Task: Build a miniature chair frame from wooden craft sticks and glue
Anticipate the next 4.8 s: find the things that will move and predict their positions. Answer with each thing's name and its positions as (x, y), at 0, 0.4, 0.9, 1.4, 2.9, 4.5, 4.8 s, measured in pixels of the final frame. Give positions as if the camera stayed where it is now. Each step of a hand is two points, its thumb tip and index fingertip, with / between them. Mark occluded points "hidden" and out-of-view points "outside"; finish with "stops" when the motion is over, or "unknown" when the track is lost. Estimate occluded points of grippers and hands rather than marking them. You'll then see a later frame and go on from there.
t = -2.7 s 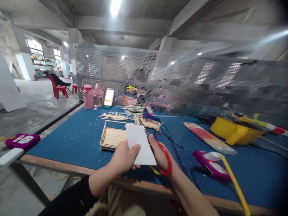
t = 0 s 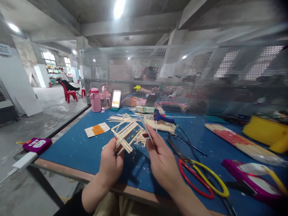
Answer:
wooden stick chair frame: (125, 134) (121, 135) (127, 123) (124, 122) (124, 121) (126, 116) (126, 115)
long sandpaper strip with orange printed back: (148, 132) (127, 139) (141, 123) (138, 123) (128, 130) (121, 127) (121, 126)
left hand: (120, 147)/(125, 143) (124, 145)/(129, 139) (123, 131)/(130, 127) (123, 129)/(128, 127) (129, 133)/(130, 131) (122, 127)/(123, 124) (122, 125)/(124, 124)
right hand: (146, 142)/(142, 126) (143, 153)/(127, 135) (145, 133)/(136, 119) (140, 134)/(132, 120) (136, 142)/(128, 132) (123, 136)/(119, 126) (126, 134)/(122, 125)

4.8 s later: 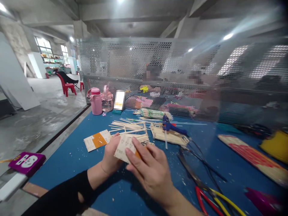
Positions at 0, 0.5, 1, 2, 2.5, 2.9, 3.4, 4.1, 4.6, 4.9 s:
wooden stick chair frame: (137, 139) (129, 144) (130, 139) (129, 142) (127, 142) (130, 143) (130, 144) (130, 138) (129, 137) (127, 136)
long sandpaper strip with orange printed back: (129, 149) (145, 148) (160, 142) (150, 144) (144, 150) (151, 147) (148, 150) (155, 153) (162, 165) (162, 165)
left hand: (130, 146)/(131, 142) (129, 149)/(133, 144) (125, 144)/(129, 138) (130, 149)/(132, 142) (130, 149)/(133, 142) (130, 150)/(133, 144) (134, 153)/(136, 146) (124, 144)/(129, 139) (125, 145)/(129, 140) (122, 143)/(128, 139)
right hand: (135, 161)/(130, 148) (143, 158)/(139, 146) (156, 152)/(152, 141) (148, 153)/(144, 141) (147, 157)/(142, 145) (148, 156)/(144, 144) (143, 159)/(140, 148) (158, 142)/(159, 146) (128, 150)/(127, 161) (158, 152)/(160, 169)

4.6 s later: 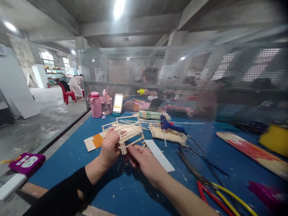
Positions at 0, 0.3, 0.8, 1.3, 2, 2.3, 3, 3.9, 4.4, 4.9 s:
wooden stick chair frame: (127, 132) (126, 132) (129, 134) (127, 134) (127, 133) (126, 132) (125, 132) (125, 132) (127, 133) (121, 132)
left hand: (123, 140)/(128, 135) (121, 138)/(127, 134) (127, 142)/(130, 138) (124, 141)/(129, 137) (123, 141)/(130, 138) (121, 139)/(127, 136) (126, 143)/(132, 140) (122, 139)/(126, 134) (122, 140)/(127, 134) (118, 130)/(117, 126)
right hand: (127, 143)/(126, 156) (153, 138)/(156, 156) (151, 139)/(146, 133) (144, 133)/(140, 127) (166, 159)/(178, 171) (232, 153)/(226, 166) (138, 148)/(133, 138) (138, 141)/(137, 148) (125, 141)/(129, 161) (147, 161)/(158, 171)

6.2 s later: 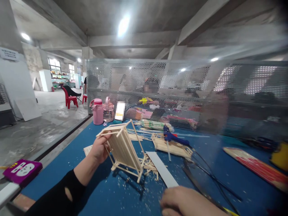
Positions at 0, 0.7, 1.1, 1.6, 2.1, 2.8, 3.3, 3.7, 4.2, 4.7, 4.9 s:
wooden stick chair frame: (123, 150) (124, 148) (120, 144) (122, 145) (118, 141) (135, 140) (141, 150) (144, 146) (146, 141) (153, 142) (151, 145)
left hand: (113, 133)/(112, 131) (113, 130)/(114, 129) (112, 129)/(113, 128) (111, 128)/(111, 128) (103, 125)/(107, 127) (131, 144)/(130, 141) (117, 135)/(119, 131) (123, 150)/(119, 145) (125, 145)/(124, 156) (113, 147)/(109, 145) (127, 143)/(126, 134)

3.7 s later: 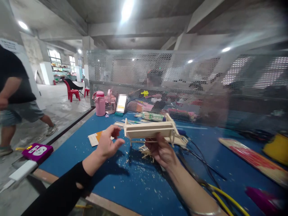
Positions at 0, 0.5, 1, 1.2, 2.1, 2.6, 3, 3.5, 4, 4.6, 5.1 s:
wooden stick chair frame: (143, 134) (146, 130) (152, 131) (150, 133) (165, 136) (140, 129) (120, 116) (129, 129) (126, 127) (129, 131) (128, 133)
long sandpaper strip with orange printed back: (158, 153) (158, 153) (158, 153) (158, 153) (158, 153) (158, 153) (155, 146) (163, 142) (168, 128) (141, 144) (149, 136)
left hand: (124, 135)/(121, 133) (126, 133)/(125, 142) (115, 135)/(112, 133) (128, 130)/(127, 123) unknown

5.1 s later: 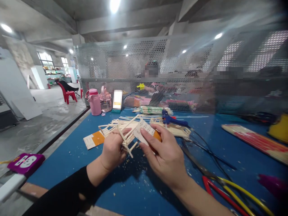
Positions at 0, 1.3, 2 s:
long sandpaper strip with orange printed back: (147, 133) (146, 136) (153, 132)
right hand: (141, 145)/(137, 131) (142, 149)/(137, 133) (150, 143)/(149, 123)

